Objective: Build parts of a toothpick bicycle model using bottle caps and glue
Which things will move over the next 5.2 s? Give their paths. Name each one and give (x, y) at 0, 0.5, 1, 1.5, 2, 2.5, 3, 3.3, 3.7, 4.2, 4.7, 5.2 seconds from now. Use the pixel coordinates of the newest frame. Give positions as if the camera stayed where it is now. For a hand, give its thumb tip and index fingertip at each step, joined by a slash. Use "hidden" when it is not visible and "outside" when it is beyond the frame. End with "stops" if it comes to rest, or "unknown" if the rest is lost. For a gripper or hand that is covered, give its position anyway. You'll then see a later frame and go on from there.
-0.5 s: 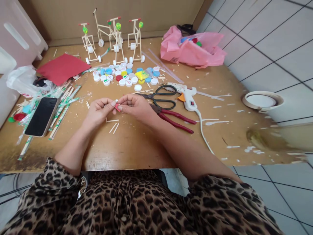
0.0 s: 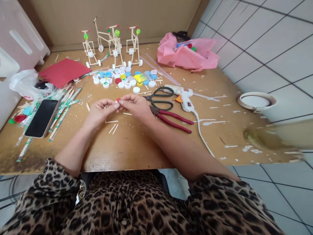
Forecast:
black scissors: (157, 99) (157, 99) (157, 99) (153, 97) (152, 97) (151, 99) (156, 99) (149, 113) (146, 115) (144, 116) stops
small red paper piece: (118, 101) (120, 103) (119, 104) (118, 104) (119, 105) (120, 106) (120, 107) (123, 111) stops
left hand: (122, 105)/(117, 106) (120, 104)/(116, 105) (120, 105)/(117, 105) (120, 104)/(117, 105) (122, 104)/(118, 106) (121, 106)/(118, 107) (125, 108)/(119, 108) (128, 111)/(121, 112) stops
right hand: (114, 102)/(120, 101) (115, 101)/(121, 102) (115, 102)/(120, 104) (164, 100)/(158, 97) (165, 99)/(156, 88) (161, 99)/(151, 94) (149, 106)/(143, 100) (146, 117)/(135, 111) (139, 121)/(132, 115) (137, 123)/(131, 119) stops

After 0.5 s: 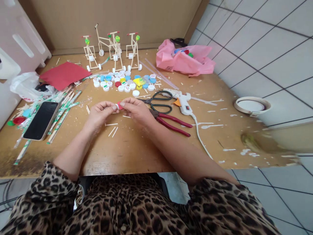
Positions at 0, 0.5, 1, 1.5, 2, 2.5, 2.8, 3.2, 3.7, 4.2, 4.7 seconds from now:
black scissors: (156, 102) (156, 102) (153, 100) (151, 101) (151, 102) (155, 103) (149, 116) (146, 119) (144, 119) stops
small red paper piece: (120, 106) (119, 107) (118, 107) (119, 108) (120, 109) (121, 110) (123, 114) stops
left hand: (120, 107)/(116, 108) (120, 107)/(117, 108) (121, 107)/(117, 107) (122, 107)/(118, 109) (121, 109)/(118, 110) (125, 110)/(119, 111) (128, 114)/(121, 115) stops
right hand: (116, 104)/(121, 105) (116, 105)/(120, 107) (163, 104)/(157, 100) (164, 102)/(155, 91) (160, 102)/(150, 98) (148, 110)/(142, 104) (146, 120)/(135, 114) (138, 124)/(132, 118) (137, 126)/(130, 122) stops

